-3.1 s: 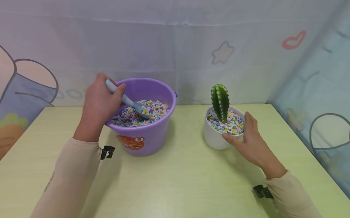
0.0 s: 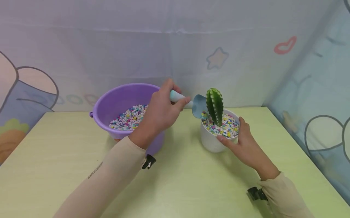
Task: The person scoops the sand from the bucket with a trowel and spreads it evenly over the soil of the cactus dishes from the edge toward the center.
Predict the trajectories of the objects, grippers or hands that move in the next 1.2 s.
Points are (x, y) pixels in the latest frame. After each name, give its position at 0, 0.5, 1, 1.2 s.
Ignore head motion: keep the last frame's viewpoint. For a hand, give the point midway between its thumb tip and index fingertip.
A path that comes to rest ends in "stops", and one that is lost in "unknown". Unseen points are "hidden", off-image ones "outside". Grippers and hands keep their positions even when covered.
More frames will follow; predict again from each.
light blue trowel: (189, 103) (185, 101) (135, 90) (117, 90)
left hand: (182, 98) (178, 98) (118, 80) (100, 80)

